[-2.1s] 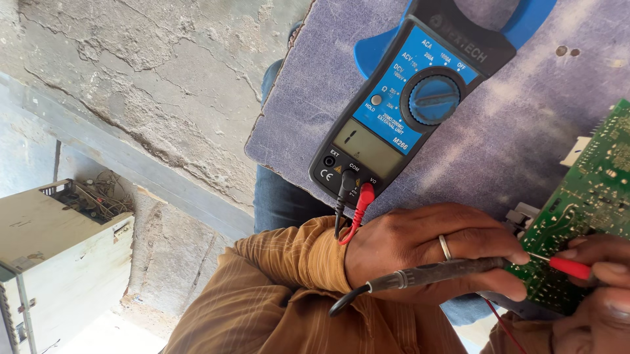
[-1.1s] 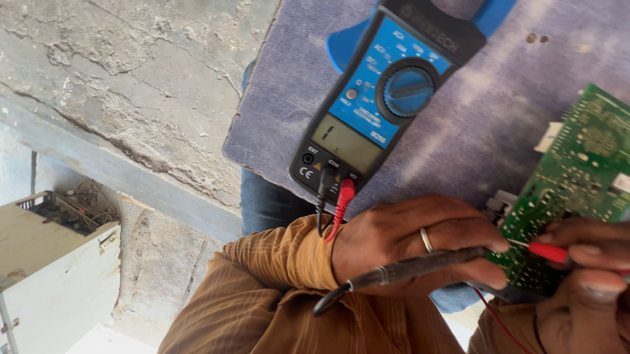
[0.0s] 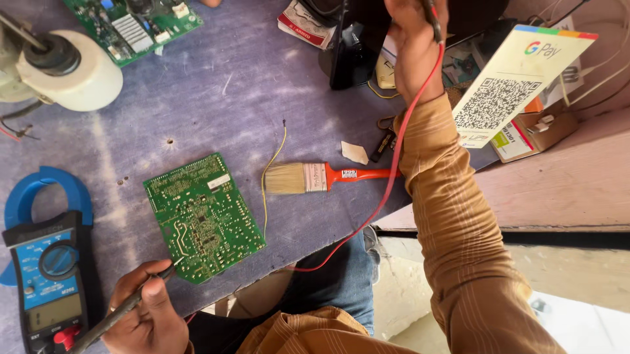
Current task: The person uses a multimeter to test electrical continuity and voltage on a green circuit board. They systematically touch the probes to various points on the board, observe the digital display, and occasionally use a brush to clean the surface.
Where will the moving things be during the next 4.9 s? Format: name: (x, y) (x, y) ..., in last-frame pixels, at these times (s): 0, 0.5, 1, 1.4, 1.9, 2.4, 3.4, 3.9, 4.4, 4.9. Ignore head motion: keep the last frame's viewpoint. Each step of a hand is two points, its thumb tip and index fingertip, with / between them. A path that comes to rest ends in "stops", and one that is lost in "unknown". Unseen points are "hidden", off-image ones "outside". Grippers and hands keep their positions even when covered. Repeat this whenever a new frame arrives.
red multimeter probe: (432, 18) (430, 25) (424, 20) (401, 23) (414, 10) (398, 17) (408, 32) (401, 2) (388, 11) (395, 17)
black multimeter probe: (123, 311) (140, 291) (140, 290) (142, 286) (143, 286) (141, 288) (122, 309) (135, 285) (130, 294) (127, 300)
left hand: (154, 279)/(160, 270) (164, 262)/(167, 257) (169, 256)/(172, 255) (168, 254)/(169, 252) (169, 252)/(172, 252) (169, 253)/(168, 250) (162, 261)/(159, 251) (159, 252)/(160, 245) (159, 254)/(155, 246) (164, 251)/(159, 243)
right hand: (391, 0)/outside (384, 13)/(395, 4) (378, 5)/(394, 3) (362, 16)/outside outside (352, 44)/outside (360, 33)/(411, 18) outside outside (353, 0)/outside

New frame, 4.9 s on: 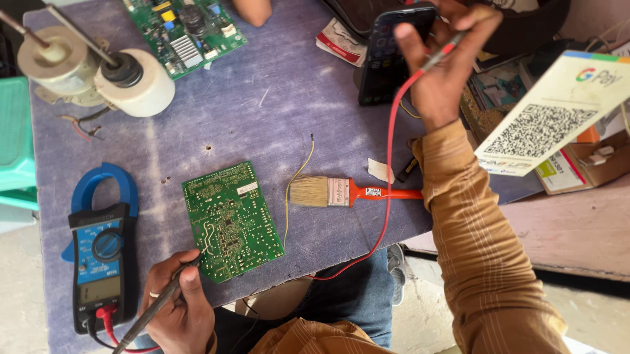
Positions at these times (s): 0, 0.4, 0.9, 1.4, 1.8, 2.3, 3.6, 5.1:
red multimeter probe: (443, 52) (444, 64) (450, 98) (308, 221) (237, 223) (267, 267) (245, 223) (183, 217)
black multimeter probe: (156, 307) (152, 313) (140, 323) (118, 318) (122, 295) (124, 315) (117, 305) (92, 296)
left hand: (193, 264)/(190, 254) (190, 266)/(189, 257) (180, 274)/(180, 263) (158, 278)/(160, 261) (158, 264)/(149, 248) (164, 278)/(153, 268) (155, 266)/(143, 255) (133, 260)/(144, 239)
right hand: (399, 34)/(456, 28) (409, 62)/(450, 49) (410, 73)/(437, 50) (341, 247)/(297, 222) (238, 230)/(237, 216) (276, 318)/(268, 291) (241, 230)/(251, 210) (165, 226)/(191, 213)

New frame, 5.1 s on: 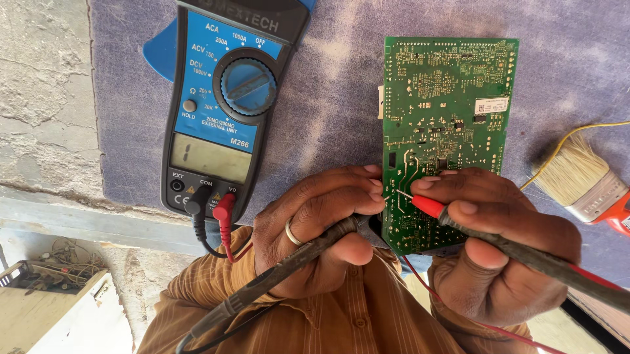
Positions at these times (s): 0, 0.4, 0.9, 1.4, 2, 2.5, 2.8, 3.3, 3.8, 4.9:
red multimeter probe: (517, 250) (537, 260) (548, 272) (543, 273) (536, 274) (534, 277) (525, 269) (494, 242) (519, 256) (528, 265)
black multimeter probe: (281, 272) (290, 274) (297, 275) (297, 273) (299, 270) (299, 273) (300, 273) (316, 262) (304, 270) (299, 274)
left hand: (375, 259)/(367, 194) (387, 255)/(370, 200) (387, 249)/(377, 201) (389, 245)/(382, 214) (386, 243)/(377, 200) (384, 237)/(375, 197) (388, 240)/(386, 214) (390, 242)/(370, 204) (383, 236)/(370, 203) (382, 241)/(384, 212)
right hand: (482, 252)/(479, 207) (488, 253)/(479, 209) (483, 254)/(481, 206) (472, 248)/(472, 206) (469, 249)/(468, 210) (464, 250)/(466, 213) (460, 245)/(464, 212) (469, 252)/(461, 216) (468, 248)/(479, 212) (462, 243)/(472, 206)

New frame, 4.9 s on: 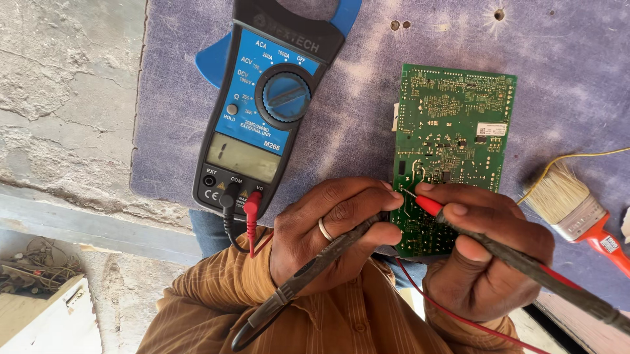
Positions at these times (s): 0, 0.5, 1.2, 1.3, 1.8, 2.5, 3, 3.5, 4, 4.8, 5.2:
green circuit board with yellow wire: (452, 159) (452, 159) (438, 187) (438, 190) (431, 216) (435, 186) (446, 204) (588, 203) (625, 163) (626, 135) outside
red multimeter probe: (522, 262) (522, 261) (460, 305) (466, 309) (458, 334) (431, 285) (490, 339) outside outside outside outside
black multimeter probe: (320, 265) (311, 262) (292, 227) (289, 216) (289, 197) (275, 214) (259, 242) (276, 226) (336, 236) (395, 202) (390, 184)
left hand: (395, 239)/(399, 212) (398, 236)/(393, 197) (358, 258)/(358, 228) (352, 258)/(354, 228) (346, 269)/(364, 234) (337, 271)/(347, 232) (316, 317)/(330, 262) (342, 296)/(350, 254) (408, 322)/(410, 295) (392, 225)/(447, 203) (395, 185)/(414, 125)
right hand: (467, 240)/(473, 212) (466, 244)/(470, 215) (385, 261)/(457, 289) (392, 270)/(462, 293) (369, 287)/(449, 330) (364, 241)/(425, 290) (430, 271)/(473, 315) (613, 289)/outside outside outside outside

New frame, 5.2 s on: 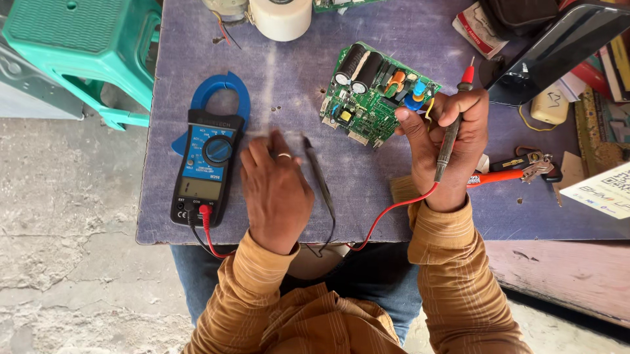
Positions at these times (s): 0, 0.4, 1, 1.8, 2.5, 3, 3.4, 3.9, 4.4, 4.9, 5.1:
green circuit board with yellow wire: (378, 94) (379, 100) (382, 108) (392, 102) (378, 87) (363, 113) (361, 117) (375, 102) (375, 98) (371, 93) (369, 93)
red multimeter probe: (453, 125) (452, 131) (457, 135) (462, 132) (438, 146) (437, 158) (445, 139) (440, 130) stops
black multimeter probe: (319, 177) (319, 177) (319, 177) (319, 177) (319, 177) (319, 177) (319, 177) (319, 177) (323, 190) (307, 200) (303, 204)
left hand: (293, 168)/(278, 126) (353, 213)/(333, 177) outside unknown
right hand: (401, 110)/(442, 119) (399, 113)/(441, 125) (406, 125)/(447, 130) (420, 127)/(444, 121) (404, 104)/(414, 80) (408, 117)/(400, 115) (412, 119)/(429, 117) (395, 116)/(432, 122) stops

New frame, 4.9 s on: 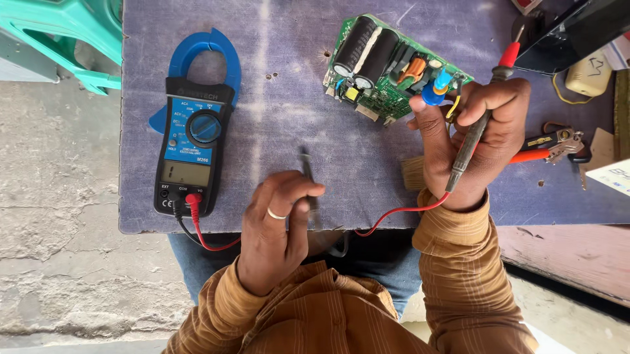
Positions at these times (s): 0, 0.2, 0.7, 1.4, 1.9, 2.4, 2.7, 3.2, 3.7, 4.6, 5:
green circuit board with yellow wire: (394, 71) (392, 72) (342, 125) (329, 135) (323, 161) (320, 164) (318, 161) (301, 166) (323, 169) (321, 163) (321, 163)
red multimeter probe: (480, 120) (480, 120) (405, 180) (395, 144) (366, 206) (339, 230) (347, 228) (349, 198) (364, 226) (371, 207) (377, 204)
black multimeter probe: (311, 192) (307, 196) (278, 207) (283, 205) (264, 221) (234, 242) (228, 247) (200, 273) (231, 253) (236, 263) (248, 284)
left hand: (306, 199)/(317, 186) (302, 202)/(305, 189) (261, 219)/(264, 206) (257, 224)/(262, 207) (228, 235)/(233, 221) (212, 254)/(214, 237) (206, 261)/(210, 241) (221, 296)/(152, 278) (236, 257)/(223, 245) (282, 233)/(275, 218) (286, 249)/(279, 222)
right hand: (418, 100)/(465, 114) (417, 101)/(466, 113) (363, 158)/(393, 174) (336, 131)/(380, 143) (309, 184)/(335, 203) (306, 216)/(323, 230) (304, 214)/(325, 225) (298, 198)/(324, 204) (320, 240)/(346, 230) (364, 221)/(350, 204) (369, 217)/(359, 204)

